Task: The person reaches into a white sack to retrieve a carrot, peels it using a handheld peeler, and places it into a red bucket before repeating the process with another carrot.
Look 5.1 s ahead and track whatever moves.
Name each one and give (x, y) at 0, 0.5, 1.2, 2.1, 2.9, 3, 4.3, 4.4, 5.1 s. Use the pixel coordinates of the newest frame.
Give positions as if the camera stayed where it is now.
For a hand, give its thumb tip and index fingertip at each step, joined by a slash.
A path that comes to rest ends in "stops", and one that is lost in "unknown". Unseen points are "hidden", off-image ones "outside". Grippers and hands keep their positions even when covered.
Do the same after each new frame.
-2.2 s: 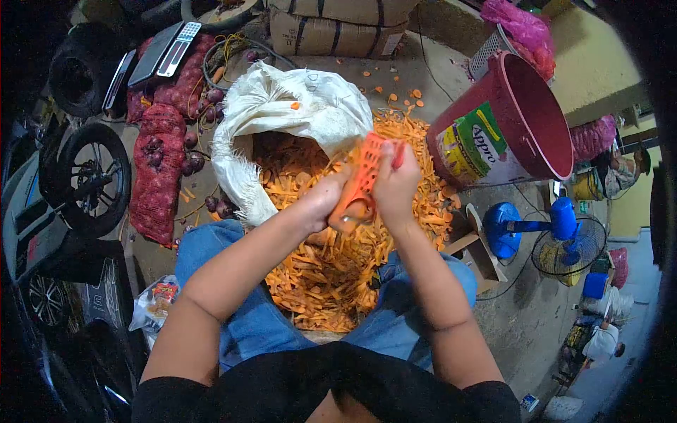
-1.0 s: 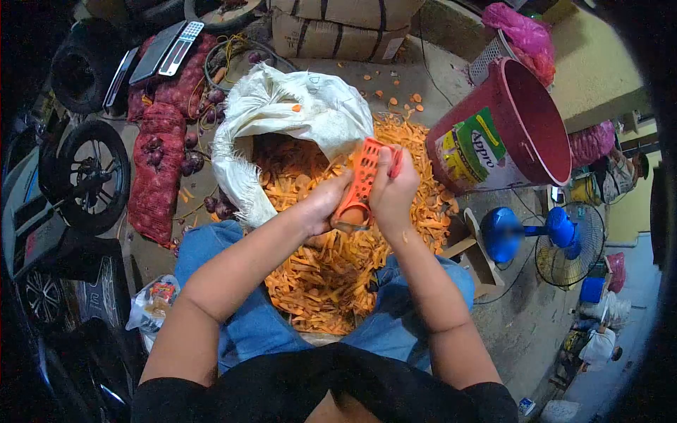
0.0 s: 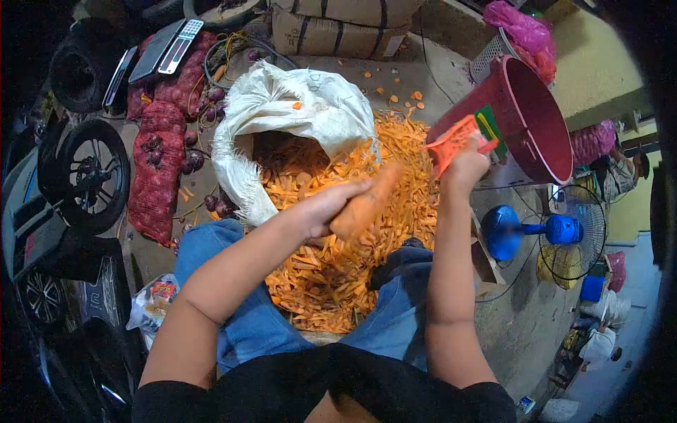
large carrot: (367, 202) (373, 205) (371, 208) (358, 193) (355, 189) (350, 191) (354, 206) (357, 204) (357, 190)
orange plastic peeler: (452, 144) (424, 153) (432, 150) (419, 150) (392, 158) (370, 170) (370, 165) (376, 161) (415, 146)
pink-handled knife: (488, 146) (459, 145) (467, 145) (460, 144) (437, 144) (418, 148) (404, 148) (409, 143) (451, 135)
left hand: (368, 182)/(380, 196) (367, 179)/(382, 195) (370, 185)/(382, 200) (358, 173)/(373, 189) (351, 173)/(366, 183) (349, 169)/(367, 178) (356, 171)/(376, 183) (357, 171)/(377, 184) (361, 186)/(362, 183)
right hand: (471, 133)/(462, 133) (444, 135)/(439, 140) (454, 133)/(448, 138) (442, 133)/(434, 136) (421, 131)/(414, 139) (402, 138)/(394, 146) (394, 136)/(391, 150) (400, 133)/(397, 147) (437, 128)/(428, 134)

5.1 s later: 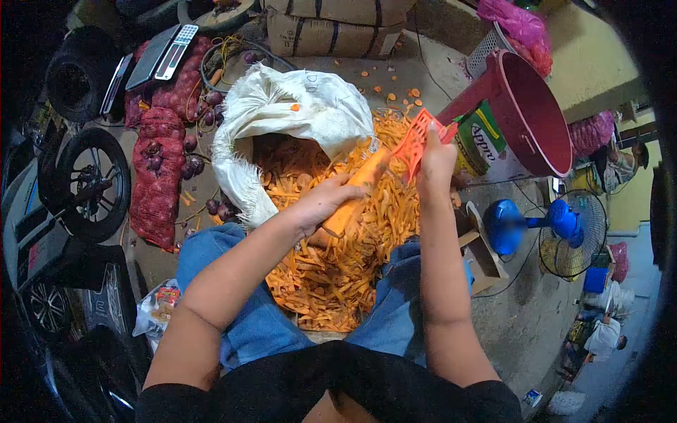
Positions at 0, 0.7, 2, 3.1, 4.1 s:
large carrot: (358, 190) (347, 179) (343, 188) (348, 198) (332, 152)
orange plastic peeler: (414, 144) (373, 163) (425, 149) (428, 148) (375, 182)
pink-handled knife: (450, 132) (411, 146) (464, 146) (464, 145) (401, 153)
left hand: (362, 186)/(363, 182) (341, 158)/(362, 167) (365, 195)/(357, 176) (360, 196)/(363, 190) (337, 133)/(342, 136)
right hand: (435, 125)/(426, 132) (395, 139)/(386, 151) (448, 133)/(437, 140) (452, 135)/(442, 140) (388, 152)/(383, 158)

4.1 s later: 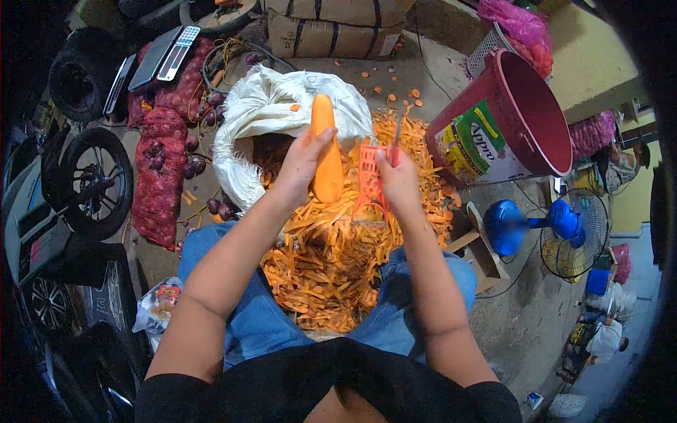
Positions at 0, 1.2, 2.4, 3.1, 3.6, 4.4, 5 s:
large carrot: (326, 150) (325, 160) (344, 160) (330, 161) (334, 171) (331, 169) (322, 160)
orange plastic peeler: (370, 180) (343, 208) (369, 212) (372, 198) (372, 206) (366, 211) (376, 190)
pink-handled knife: (396, 151) hidden (365, 168) (372, 162) (369, 166) (360, 170) (387, 158)
left hand: (331, 131)/(336, 134) (337, 158)/(335, 144) (348, 185)/(337, 167) (335, 186)/(320, 172) (340, 193)/(329, 180) (334, 191)/(321, 176) (327, 183)/(317, 151)
right hand: (382, 150)/(378, 156) (339, 173)/(335, 170) (373, 176)/(381, 169) (379, 171)/(390, 169) (373, 171)/(386, 173) (371, 175)/(376, 176) (378, 168)/(384, 168)

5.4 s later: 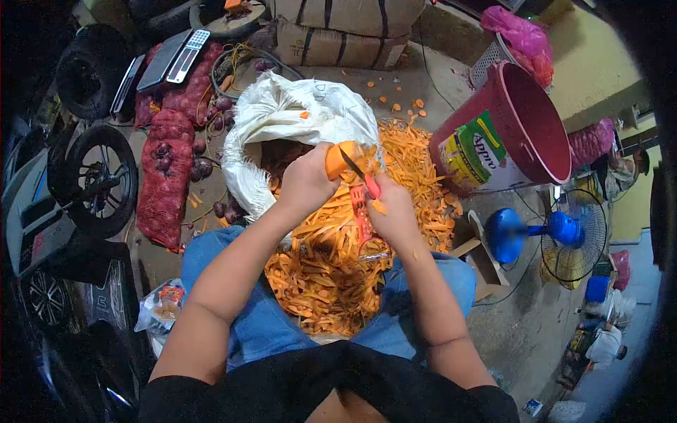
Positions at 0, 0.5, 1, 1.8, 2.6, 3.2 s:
large carrot: (340, 160) (361, 185) (323, 185) (408, 177) hidden hidden
orange plastic peeler: (363, 217) (384, 214) (382, 191) (540, 206) (515, 183) (429, 162)
pink-handled knife: (369, 184) (389, 174) (397, 167) (528, 210) (501, 187) (403, 168)
left hand: (338, 178)/(334, 150) (348, 187)/(350, 159) (323, 151)/(343, 171) (421, 182)/(405, 178) (269, 171)/(267, 177) (283, 155)/(281, 152)
right hand: (367, 195)/(377, 189) (379, 184)/(378, 186) (388, 166)/(386, 171) (550, 196)/(544, 199) (517, 168)/(513, 168) (431, 136)/(427, 146)

